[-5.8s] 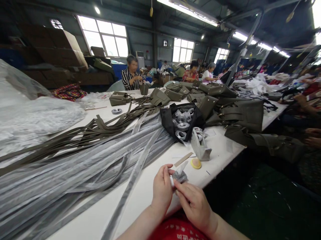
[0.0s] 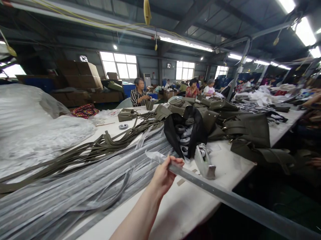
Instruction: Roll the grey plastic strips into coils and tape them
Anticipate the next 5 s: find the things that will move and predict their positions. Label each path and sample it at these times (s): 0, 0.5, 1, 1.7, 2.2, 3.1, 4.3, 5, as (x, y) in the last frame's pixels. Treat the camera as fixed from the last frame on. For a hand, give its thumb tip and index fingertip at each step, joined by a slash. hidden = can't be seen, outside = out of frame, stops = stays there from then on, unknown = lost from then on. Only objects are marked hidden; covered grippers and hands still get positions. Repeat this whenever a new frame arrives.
grey plastic-sleeved strip: (221, 195) (182, 205) (183, 193) (195, 212) (201, 187) (210, 205) (234, 212) (190, 178)
left hand: (172, 156)/(175, 160) (178, 178)/(185, 192) (180, 181)/(191, 189) (185, 184)/(189, 183) (183, 171)/(185, 185) (206, 184)/(217, 202) (203, 207)/(195, 225) (177, 159)/(188, 169)

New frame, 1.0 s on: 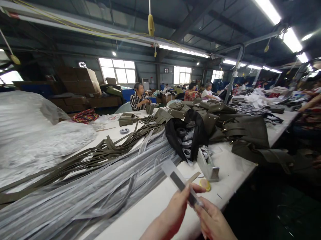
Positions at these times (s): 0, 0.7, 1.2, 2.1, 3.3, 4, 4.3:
grey plastic-sleeved strip: (191, 195) (203, 213) (208, 189) (217, 206) (242, 211) (196, 180) (215, 201)
left hand: (188, 182)/(199, 190) (193, 185)/(196, 184) (191, 172)/(194, 186) (213, 185)/(225, 202) (211, 208)/(205, 226) (182, 161)/(194, 171) (214, 206)/(208, 200)
right hand: (196, 205)/(190, 211) (207, 213)/(212, 223) (226, 221)/(223, 221) (212, 234)/(204, 227) (259, 226)/(255, 230) (220, 234)/(214, 232) outside

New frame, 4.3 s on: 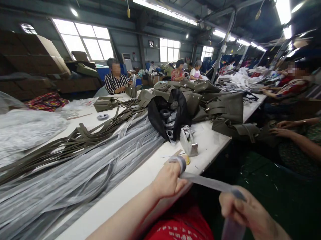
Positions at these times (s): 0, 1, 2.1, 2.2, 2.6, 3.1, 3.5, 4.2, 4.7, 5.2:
grey plastic-sleeved strip: (188, 175) (195, 176) (184, 199) (181, 191) (173, 215) (167, 218) (166, 216) (172, 215) (184, 223) (185, 224)
brown and white paper strip: (172, 157) (172, 157) (172, 157) (172, 157) (172, 157) (168, 159) (166, 163) (170, 214) (181, 203) (182, 205)
left hand: (187, 178)/(182, 174) (193, 183)/(184, 191) (187, 191)/(189, 179) (181, 181)/(183, 174) (177, 197)/(179, 204) (168, 194)/(176, 203) (167, 193)/(170, 203) (171, 194)/(178, 199) (185, 210)/(183, 229) (182, 210)/(183, 225)
right hand: (229, 200)/(219, 214) (202, 178)/(202, 187) (183, 200)/(184, 198) (180, 195)/(179, 190) (174, 218)/(170, 212) (173, 163)/(169, 160) (172, 161)/(170, 163) (181, 224)/(174, 223) (183, 192)/(185, 204) (182, 199)/(181, 207)

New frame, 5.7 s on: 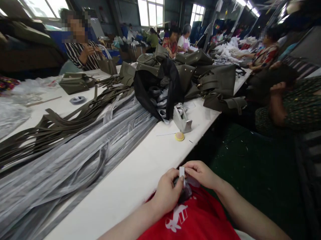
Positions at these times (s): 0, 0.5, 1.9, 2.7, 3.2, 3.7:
grey plastic-sleeved strip: (186, 187) (187, 185) (179, 163) (171, 157) (167, 161) (171, 158)
brown and white paper strip: (182, 174) (183, 175) (181, 168) (172, 158) (166, 158) (169, 160)
left hand: (182, 176)/(185, 181) (184, 178)/(181, 172) (180, 166)/(179, 162) (171, 157)/(171, 153) (168, 156)/(169, 154) (165, 156)/(170, 152)
right hand: (184, 170)/(182, 176) (184, 178)/(184, 176) (186, 117)/(186, 121) (177, 155)/(180, 160) (171, 163)/(176, 167) (168, 159)/(169, 165)

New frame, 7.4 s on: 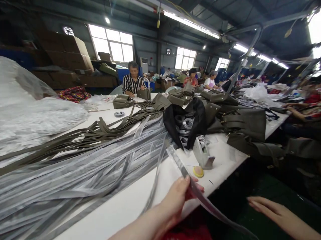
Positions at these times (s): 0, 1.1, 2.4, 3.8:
grey plastic-sleeved strip: (202, 197) (194, 209) (201, 204) (203, 217)
left hand: (188, 174)/(195, 181) (187, 177)/(188, 178) (194, 181)/(200, 200) (206, 195)/(207, 223)
right hand: (243, 201)/(236, 197) (198, 203)/(202, 225) (206, 198)/(202, 217) (206, 211)/(204, 217)

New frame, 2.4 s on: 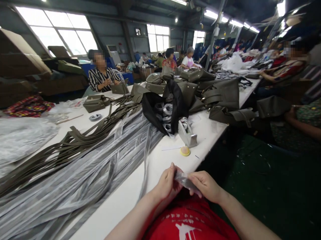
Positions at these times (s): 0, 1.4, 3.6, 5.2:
grey plastic-sleeved strip: (185, 181) (190, 190) (194, 172) (174, 163)
left hand: (175, 164)/(185, 177) (190, 171)/(195, 193) (197, 176)/(194, 174) (177, 164)/(173, 162)
right hand: (188, 175)/(188, 190) (192, 184)/(192, 189) (215, 179)/(212, 190) (210, 193)/(206, 197)

